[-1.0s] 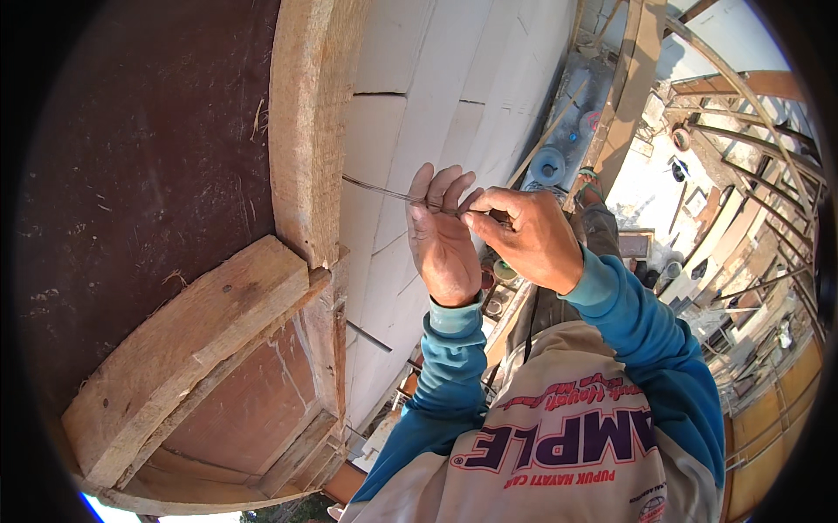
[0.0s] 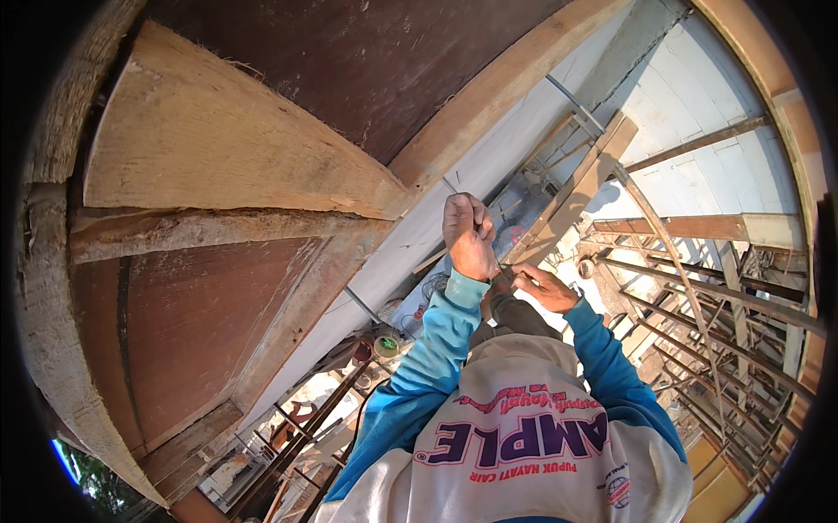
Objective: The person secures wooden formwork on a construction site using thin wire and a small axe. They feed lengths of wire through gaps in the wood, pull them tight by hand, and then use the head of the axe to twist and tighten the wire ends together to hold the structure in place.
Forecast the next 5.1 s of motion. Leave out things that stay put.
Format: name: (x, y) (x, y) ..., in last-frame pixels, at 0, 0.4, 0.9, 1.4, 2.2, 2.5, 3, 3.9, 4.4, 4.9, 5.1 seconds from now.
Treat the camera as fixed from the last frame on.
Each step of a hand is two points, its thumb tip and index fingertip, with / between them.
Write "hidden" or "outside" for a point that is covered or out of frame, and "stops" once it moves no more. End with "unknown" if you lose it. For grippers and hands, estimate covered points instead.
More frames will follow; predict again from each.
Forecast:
thin metal wire: (487, 242) (487, 239) (530, 216) (512, 237) (487, 233) (479, 195) (487, 194) (472, 163) (453, 164) (454, 161) (450, 153)
left hand: (457, 197)/(476, 205) (442, 203)/(460, 209) (432, 166)/(447, 167) (444, 178)/(457, 160) (443, 174)/(451, 160) (451, 175)/(468, 162) (449, 170)/(466, 161) (448, 173)/(457, 161) (437, 165)/(441, 157) (443, 169)/(448, 155) (443, 167)/(448, 152)
right hand: (520, 276)/(513, 270) (546, 247)/(543, 250) (601, 264)/(603, 266) (544, 285)/(538, 298) (502, 263)/(493, 279) (474, 207)/(470, 220) (491, 228)/(504, 198) (481, 162)/(488, 156) (453, 179)/(452, 166) (450, 155)/(447, 146) (449, 160)/(439, 147)

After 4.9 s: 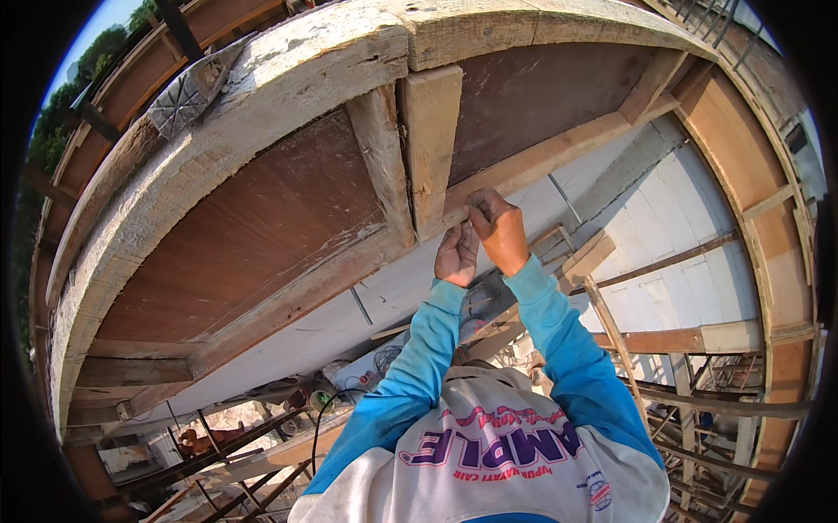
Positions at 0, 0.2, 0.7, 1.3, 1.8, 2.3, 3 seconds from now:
thin metal wire: (467, 218) (465, 212) (465, 214) (468, 213) (465, 212) (458, 201) hidden
small axe with wooden handle: (131, 154) (131, 154) (131, 154) (131, 154) (131, 154) (131, 154) (113, 176)
left hand: (452, 227)/(459, 217) (453, 225)/(460, 215) (459, 224)/(463, 217) (460, 231)/(462, 224) (476, 242)/(463, 217) (465, 211)/(453, 194) (469, 212)/(461, 199)
right hand: (472, 207)/(472, 200) (469, 212)/(465, 200) (472, 210)/(466, 201) (463, 203)/(463, 197) (457, 204)/(459, 197) (462, 200)/(460, 193) (179, 163)/(176, 83)

